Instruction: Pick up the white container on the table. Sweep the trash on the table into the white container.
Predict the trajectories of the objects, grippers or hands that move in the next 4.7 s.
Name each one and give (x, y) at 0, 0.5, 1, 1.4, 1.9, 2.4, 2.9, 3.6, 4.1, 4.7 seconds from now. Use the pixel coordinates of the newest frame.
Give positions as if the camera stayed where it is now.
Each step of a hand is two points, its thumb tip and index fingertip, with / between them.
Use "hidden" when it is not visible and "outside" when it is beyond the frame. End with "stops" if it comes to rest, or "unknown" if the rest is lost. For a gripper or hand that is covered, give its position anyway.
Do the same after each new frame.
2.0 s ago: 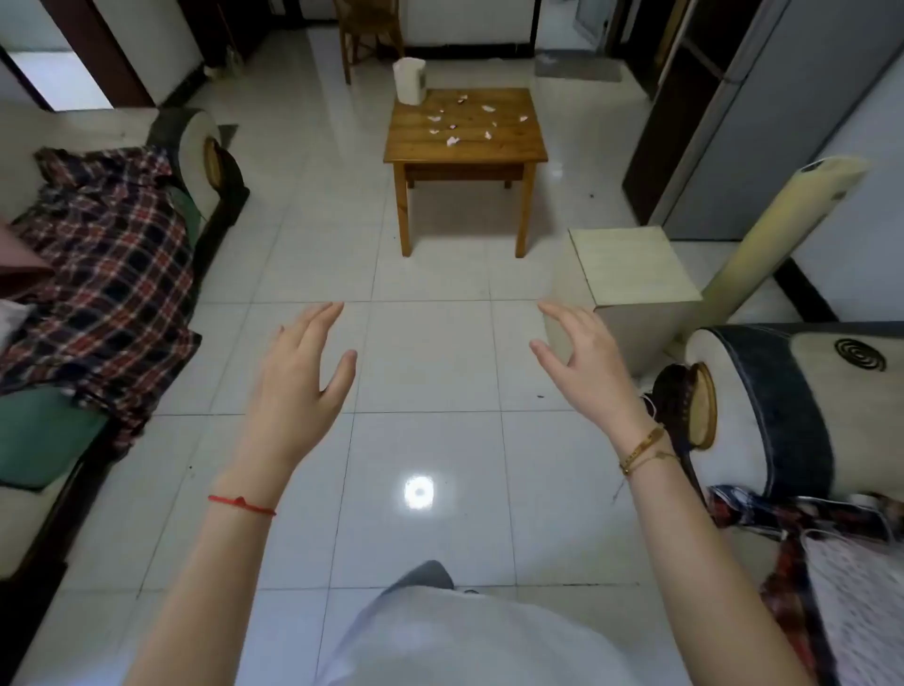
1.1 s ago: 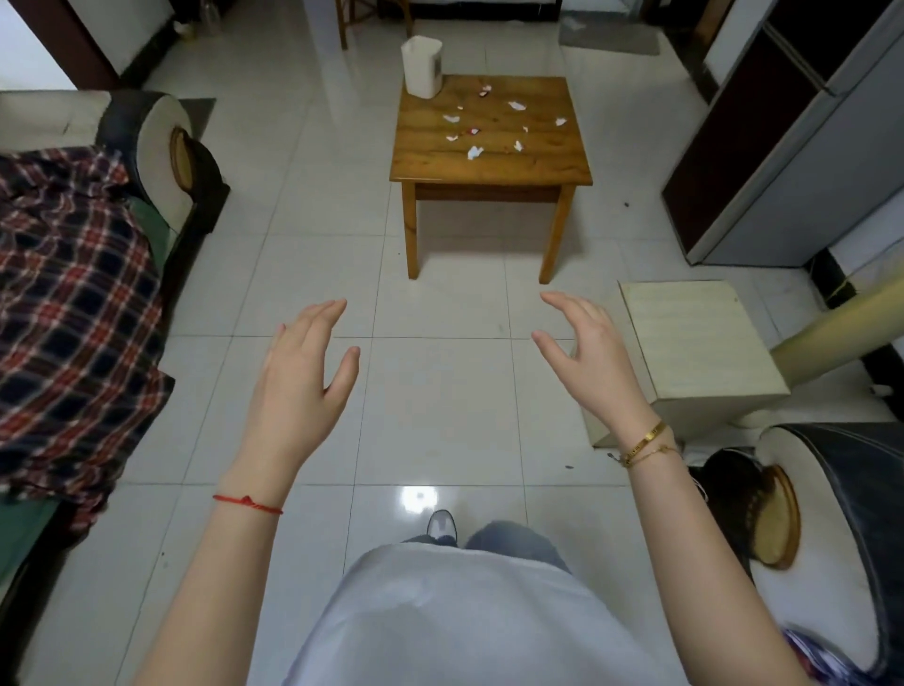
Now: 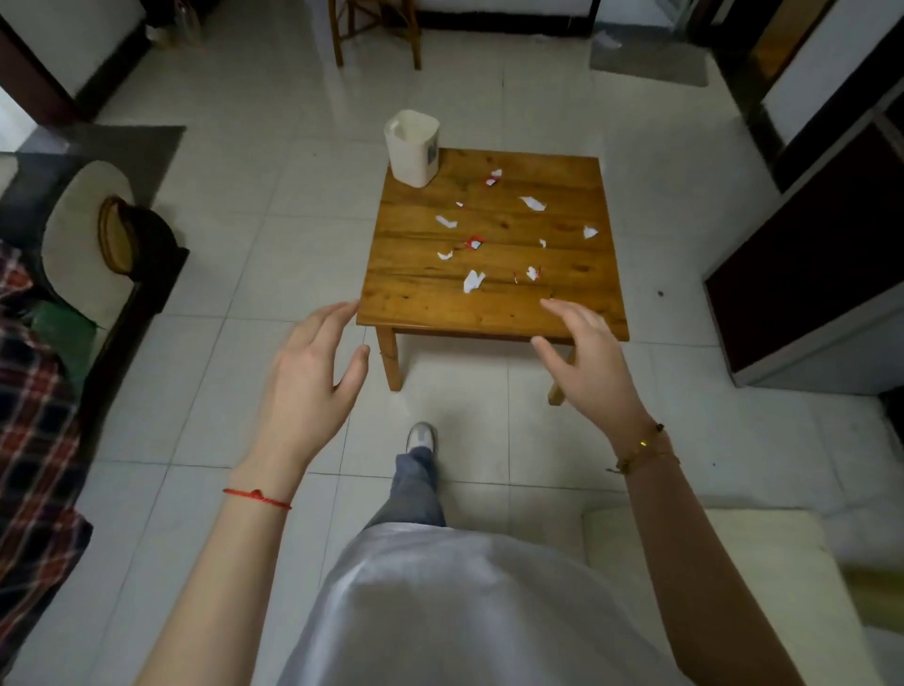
white plastic container: (412, 147) (412, 147) (412, 147) (412, 147) (411, 144) (423, 162) (422, 225) (454, 326) (456, 353) (463, 357)
large crumpled paper scrap: (473, 281) (473, 281) (473, 281) (473, 281) (473, 281) (473, 281) (473, 281) (473, 281) (469, 279) (465, 311)
left hand: (364, 345)/(356, 303) (376, 156)/(372, 133) (392, 107)/(388, 94) (402, 114)/(387, 116) (409, 142)/(396, 149) (406, 157)/(399, 154) (408, 214)/(402, 214) (432, 321)/(421, 310) (435, 348)/(425, 341) (445, 347)/(438, 348)
right hand: (538, 335)/(545, 300) (491, 170)/(502, 149) (492, 127)/(499, 115) (481, 122)/(485, 113) (469, 151)/(473, 145) (475, 176)/(481, 170) (490, 218)/(495, 211) (488, 266)/(486, 254) (466, 285)/(464, 270) (469, 321)/(459, 308)

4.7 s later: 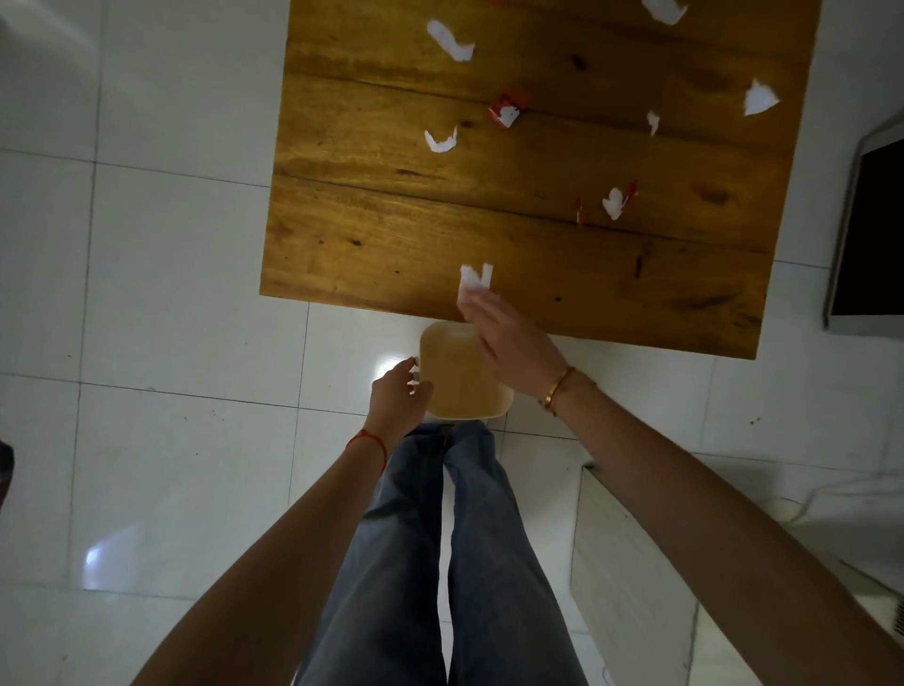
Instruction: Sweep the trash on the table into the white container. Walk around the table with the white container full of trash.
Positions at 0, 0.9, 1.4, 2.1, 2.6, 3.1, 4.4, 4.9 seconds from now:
white plastic container: (462, 373) (498, 378) (500, 374) (505, 375) (512, 373) (514, 402) outside outside
small rounded paper scrap: (613, 204) (574, 226) (544, 213) hidden hidden hidden hidden hidden
thin red wrapper strip: (579, 214) (539, 226) (534, 241) (482, 367) (492, 364) (490, 383) (837, 448) outside
thin red wrapper strip: (631, 192) (631, 192) (631, 192) (631, 192) (570, 298) (504, 413) (765, 460) outside
left hand: (429, 377)/(419, 360) (459, 383)/(445, 365) (462, 379)/(446, 363) (470, 381)/(457, 364) (482, 378)/(465, 363) (470, 410)/(457, 383) (903, 470)/(858, 446) outside
right hand: (479, 333)/(463, 297) (541, 285)/(544, 245) (537, 260)/(539, 214) (596, 257)/(608, 217) (536, 335)/(528, 297) (575, 404)/(579, 372) outside outside

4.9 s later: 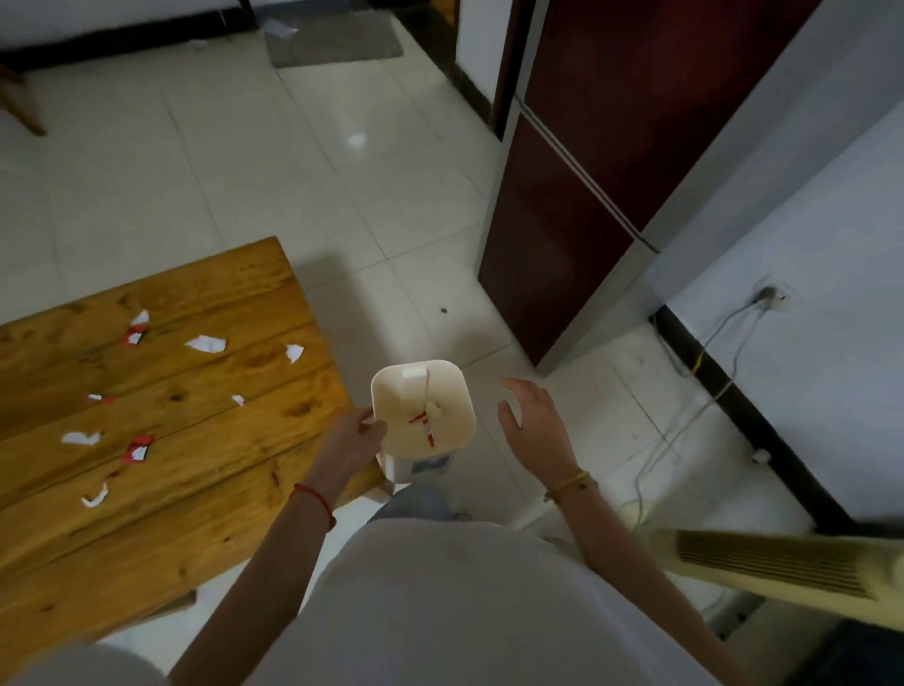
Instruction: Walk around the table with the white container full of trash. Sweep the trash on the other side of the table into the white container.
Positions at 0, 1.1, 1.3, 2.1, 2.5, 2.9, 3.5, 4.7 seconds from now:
white plastic container: (422, 414) (326, 243) (323, 247) (353, 309) (345, 330) (343, 330) (347, 330) (350, 317)
thin red wrapper strip: (418, 417) (318, 248) (315, 255) (355, 317) (342, 338) (341, 339) (342, 336) (349, 322)
thin red wrapper strip: (431, 440) (338, 252) (334, 247) (365, 305) (353, 328) (351, 329) (352, 325) hidden
long wide paper scrap: (206, 344) (206, 344) (206, 344) (206, 344) (206, 344) (206, 344) (312, 343) (359, 313)
left hand: (381, 424)/(383, 419) (313, 264)/(303, 269) (321, 267)/(313, 276) (366, 319)/(365, 337) (356, 339)/(351, 352) (355, 342)/(350, 356) (357, 339)/(352, 353) (363, 323)/(364, 339)
right hand: (505, 404)/(504, 384) (336, 189)/(323, 187) (311, 191)/(294, 194) (293, 311)/(271, 324) (316, 328)/(295, 342) (254, 324)/(228, 332) (338, 316)/(322, 336) (339, 294)/(321, 309)

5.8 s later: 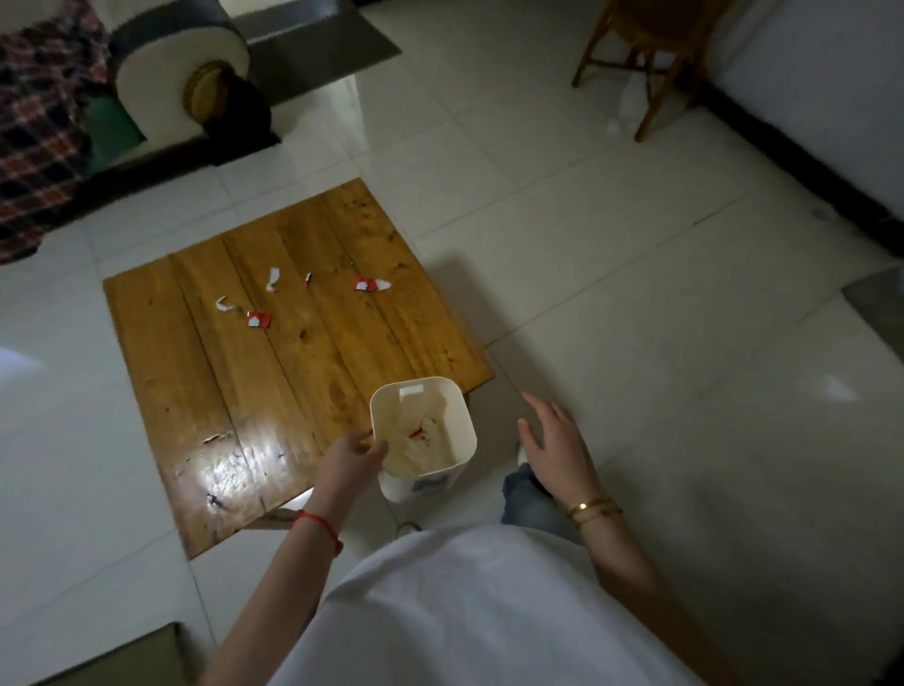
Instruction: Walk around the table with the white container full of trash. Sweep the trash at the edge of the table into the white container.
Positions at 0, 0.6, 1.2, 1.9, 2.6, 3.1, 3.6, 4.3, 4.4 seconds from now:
white plastic container: (422, 434) (588, 297) (581, 198) (489, 136) (469, 179) (450, 240) (441, 260) (453, 234) (455, 224)
red and white candy wrapper: (366, 286) (366, 286) (366, 286) (366, 286) (366, 286) (366, 286) (375, 283) (455, 238) (457, 229)
left hand: (383, 443)/(386, 440) (560, 300)/(550, 302) (558, 200)/(548, 208) (485, 144)/(470, 157) (481, 186)/(476, 208) (467, 247)/(460, 264) (454, 269)/(450, 285) (470, 242)/(463, 258) (472, 231)/(466, 248)
right hand: (523, 418)/(525, 389) (697, 280)/(693, 260) (656, 167)/(648, 154) (495, 68)/(478, 65) (416, 117)/(403, 126) (386, 228)/(368, 240) (404, 262)/(387, 277) (430, 204)/(413, 213) (431, 191)/(412, 199)

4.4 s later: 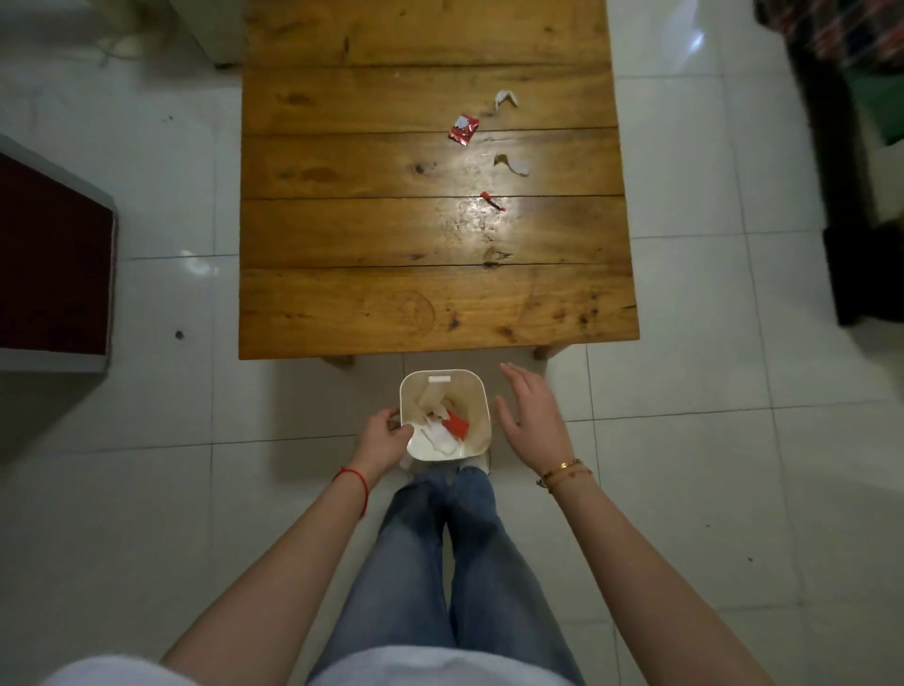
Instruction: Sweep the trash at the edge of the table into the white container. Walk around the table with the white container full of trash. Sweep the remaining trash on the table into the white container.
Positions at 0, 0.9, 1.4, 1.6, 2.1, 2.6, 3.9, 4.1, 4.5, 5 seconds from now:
white plastic container: (445, 416) (608, 414) (839, 323) (882, 282) (860, 116) outside (659, 134) (645, 143) (641, 153) (638, 153)
red and white candy wrapper: (455, 426) (592, 420) (792, 341) (831, 302) (813, 156) (774, 39) (646, 148) (630, 155) (625, 159) (618, 165)
curled paper scrap: (506, 98) (506, 98) (506, 98) (506, 98) (506, 98) (506, 98) (499, 101) (491, 113) (541, 131) (602, 154)
narrow twisted paper scrap: (511, 165) (511, 165) (511, 165) (511, 165) (511, 165) (511, 165) (511, 165) (511, 165) (511, 165) (532, 166)
left hand: (409, 429)/(403, 412) (568, 401)/(552, 372) (813, 310)/(771, 293) (856, 272)/(809, 260) (839, 112)/(791, 120) (811, 2)/(756, 27) (675, 154)/(655, 165) (658, 163)/(639, 174) (648, 169)/(627, 186) (646, 176)/(625, 190)
right hand: (498, 397)/(503, 365) (738, 468)/(758, 436) outside outside outside outside (548, 89)/(510, 85) (546, 107)/(507, 100) (644, 121)/(615, 142) (567, 144)/(531, 153)

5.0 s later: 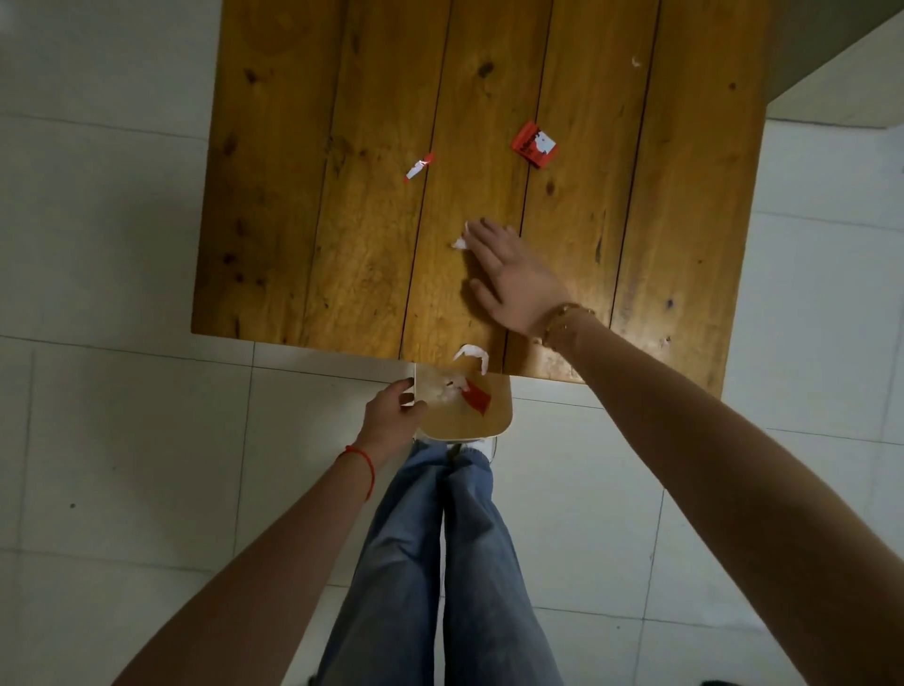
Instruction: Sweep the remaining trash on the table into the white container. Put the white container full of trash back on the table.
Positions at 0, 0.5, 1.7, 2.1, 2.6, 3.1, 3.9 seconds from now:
white plastic container: (463, 405) (470, 404) (437, 397) (432, 396) (425, 429) (472, 463) (428, 131)
red and white candy wrapper: (476, 397) (479, 397) (444, 384) (439, 383) (440, 425) (493, 460) (465, 133)
red and white candy wrapper: (534, 144) (534, 144) (416, 417) (413, 415) (411, 456) (434, 469) (406, 216)
red and white wrapper sliver: (420, 167) (420, 167) (416, 169) (410, 275) (422, 423) (455, 437) (428, 155)
left hand: (421, 402)/(419, 381) (428, 405)/(423, 383) (394, 400)/(392, 380) (390, 399)/(391, 380) (390, 446)/(393, 428) (414, 486)/(425, 458) (350, 123)/(358, 121)
right hand: (473, 284)/(470, 230) (498, 319)/(497, 268) (422, 215)/(426, 160) (412, 312)/(406, 261) (458, 434)/(455, 386) (527, 466)/(512, 469) (502, 133)/(492, 148)

